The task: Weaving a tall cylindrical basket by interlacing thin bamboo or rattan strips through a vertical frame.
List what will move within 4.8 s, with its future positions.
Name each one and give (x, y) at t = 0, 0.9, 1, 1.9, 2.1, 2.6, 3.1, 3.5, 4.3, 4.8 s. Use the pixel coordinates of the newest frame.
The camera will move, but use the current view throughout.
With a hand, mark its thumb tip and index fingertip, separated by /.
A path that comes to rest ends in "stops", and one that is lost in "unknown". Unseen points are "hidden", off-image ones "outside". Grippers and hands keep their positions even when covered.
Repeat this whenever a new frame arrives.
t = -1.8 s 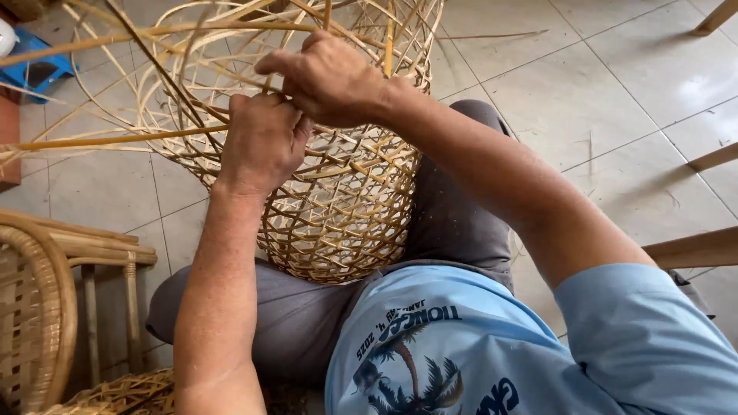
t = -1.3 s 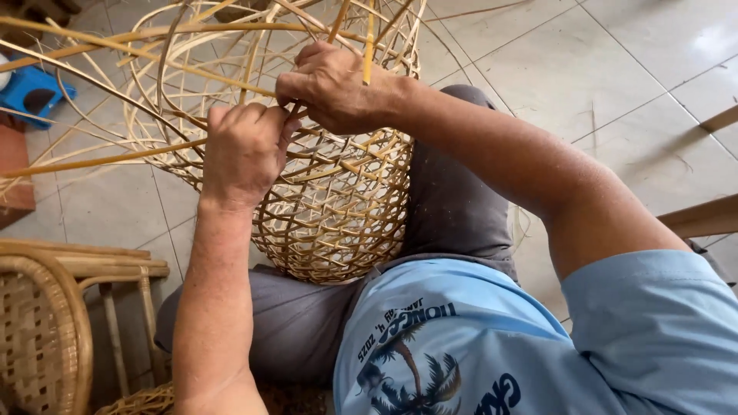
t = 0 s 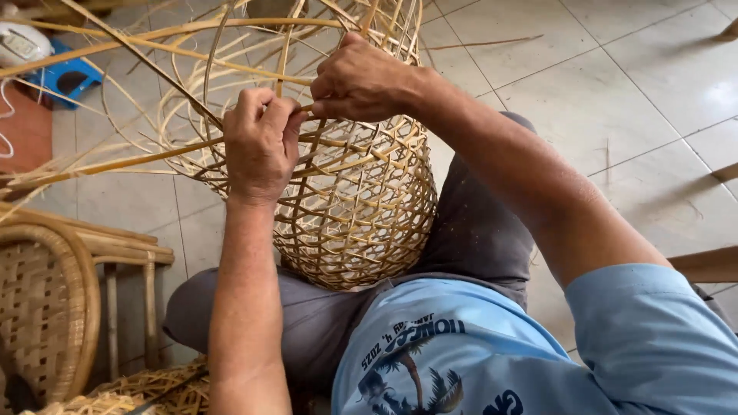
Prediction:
open-weave rattan basket: (340, 156) (333, 149) (332, 154) (339, 152) (340, 150) (341, 144) (344, 144) (341, 140) (347, 142) (343, 136)
left hand: (304, 110)/(294, 108) (287, 136)/(271, 137) (288, 133)/(274, 130) (199, 156)/(187, 127) (232, 124)/(240, 116) (237, 89)/(228, 103) (296, 58)/(319, 51) (246, 127)/(232, 114) (286, 165)/(278, 166) (352, 181)/(344, 169)
right hand: (308, 108)/(343, 114) (286, 134)/(326, 136) (290, 129)/(326, 129) (292, 130)/(327, 128) (289, 139)/(322, 135) (293, 125)/(327, 132) (291, 125)/(325, 134) (291, 122)/(319, 129) (309, 134)/(337, 131) (308, 105)/(339, 113)

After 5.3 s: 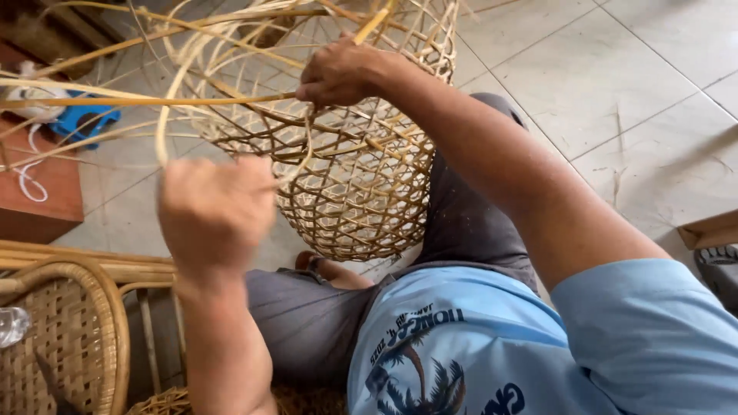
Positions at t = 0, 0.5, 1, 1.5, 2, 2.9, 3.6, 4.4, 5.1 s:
open-weave rattan basket: (334, 133) (337, 129) (345, 132) (335, 122) (333, 128) (334, 147) stops
left hand: (261, 144)/(251, 169) (130, 153)/(108, 170) (171, 270)/(81, 228) (115, 250)/(53, 289) (291, 120)/(272, 105) (304, 72)/(293, 97) (277, 78)/(261, 84) (311, 138)/(299, 112) (282, 131)/(301, 101)
right hand: (294, 86)/(325, 99) (295, 75)/(323, 93) (292, 80)/(326, 93) (293, 60)/(327, 74) (293, 76)/(330, 89) (337, 88)/(344, 92) (305, 115)/(344, 115) (316, 117)/(345, 112) (304, 121)/(339, 110)

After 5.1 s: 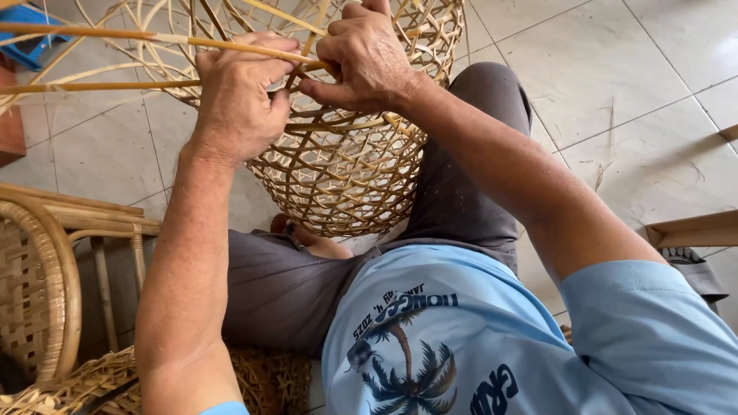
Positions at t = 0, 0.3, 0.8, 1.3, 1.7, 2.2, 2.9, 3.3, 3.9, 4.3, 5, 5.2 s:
left hand: (279, 90)/(304, 59) (294, 83)/(317, 55) (290, 71)/(316, 45) (284, 68)/(319, 43) (302, 80)/(325, 53) (331, 68)/(332, 64) (329, 50)/(306, 78) (339, 46)/(313, 84) (348, 52)/(322, 83) (348, 49)/(321, 90) (347, 45)/(327, 71) (346, 51)/(328, 71)
right hand: (304, 82)/(344, 75) (308, 101)/(352, 66) (316, 75)/(346, 58) (320, 83)/(355, 52) (326, 104)/(361, 56) (356, 50)/(353, 44) (313, 50)/(320, 33) (318, 36)/(335, 33) (291, 4)/outside outside (311, 10)/outside (334, 27)/outside

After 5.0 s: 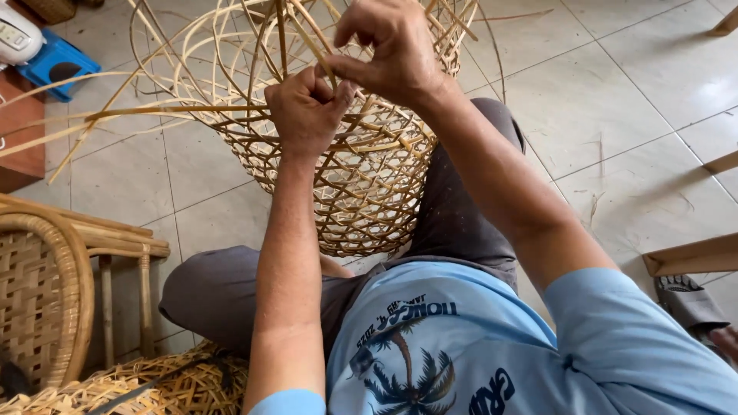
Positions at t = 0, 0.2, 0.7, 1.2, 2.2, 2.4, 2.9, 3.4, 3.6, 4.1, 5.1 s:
open-weave rattan basket: (337, 133) (343, 131) (348, 125) (349, 127) (340, 134) (339, 131) (339, 133) (339, 138) (336, 137) (328, 140) (320, 147)
left hand: (352, 78)/(333, 101) (350, 84)/(334, 101) (340, 83)/(317, 105) (341, 79)/(315, 106) (321, 112)/(317, 102) (319, 105)/(322, 92) (318, 105)/(312, 104) (317, 99)/(303, 101) (317, 102)/(302, 110) (318, 96)/(303, 113) (312, 104)/(309, 106)
right hand: (322, 49)/(338, 40) (343, 63)/(286, 32) (272, 121)/(237, 68) (220, 341)/(222, 330) (322, 84)/(322, 88) (315, 80)/(309, 69) (332, 84)/(323, 94) (321, 95)/(315, 95) (310, 93)/(315, 93) (324, 95)/(326, 81) (341, 143)/(333, 93)

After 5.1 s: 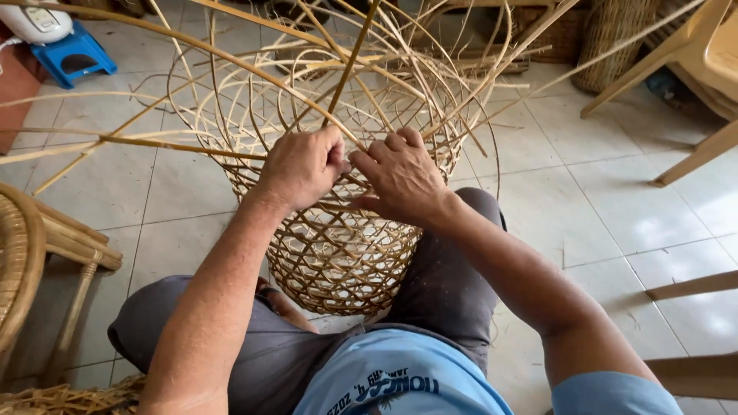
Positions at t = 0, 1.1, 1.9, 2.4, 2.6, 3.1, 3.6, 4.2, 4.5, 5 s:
open-weave rattan basket: (334, 202) (340, 211) (342, 205) (344, 207) (346, 204) (350, 206) (353, 206) (351, 201) (343, 200) (349, 195)
left hand: (339, 163)/(335, 164) (327, 172)/(323, 184) (246, 171)/(250, 152) (235, 128)/(245, 115) (240, 130)/(251, 131) (308, 93)/(323, 80) (371, 102)/(368, 113) (331, 124)/(312, 147) (286, 148)/(262, 136) (293, 170)/(287, 178)
right hand: (354, 202)/(359, 159) (340, 181)/(356, 184) (342, 177)/(360, 183) (341, 177)/(361, 183) (340, 179)/(359, 182) (343, 178)/(362, 186) (341, 175)/(361, 188) (337, 177)/(360, 184) (339, 178)/(360, 184) (344, 168)/(363, 176)

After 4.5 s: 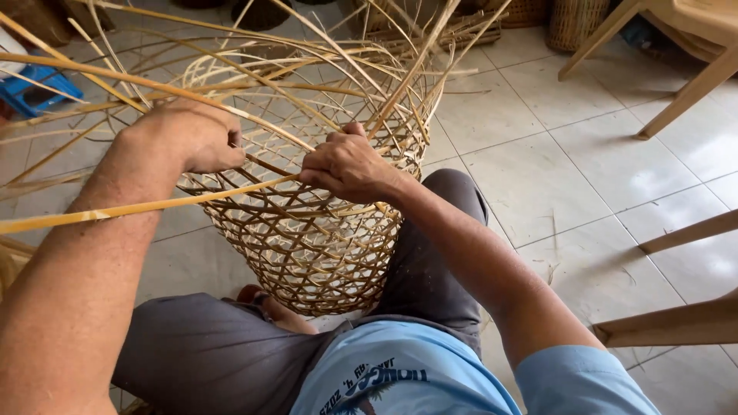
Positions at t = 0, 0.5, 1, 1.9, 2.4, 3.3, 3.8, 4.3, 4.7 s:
open-weave rattan basket: (309, 202) (313, 197) (316, 200) (313, 187) (318, 187) (319, 195) (317, 194) (315, 193) (320, 189)
left hand: (242, 158)/(217, 150) (251, 181)/(245, 190) (257, 236)/(263, 202) (360, 285)/(339, 238) (296, 313)/(290, 266) (308, 161)/(313, 155) (289, 130)/(224, 110) (215, 133)/(163, 128) (315, 177)/(278, 120)
right hand: (297, 182)/(322, 184) (301, 171)/(324, 175) (305, 154)/(327, 169) (309, 138)/(331, 155) (310, 134)/(335, 150) (335, 159)/(335, 164) (298, 163)/(333, 167) (306, 161)/(332, 167) (307, 159)/(332, 162)

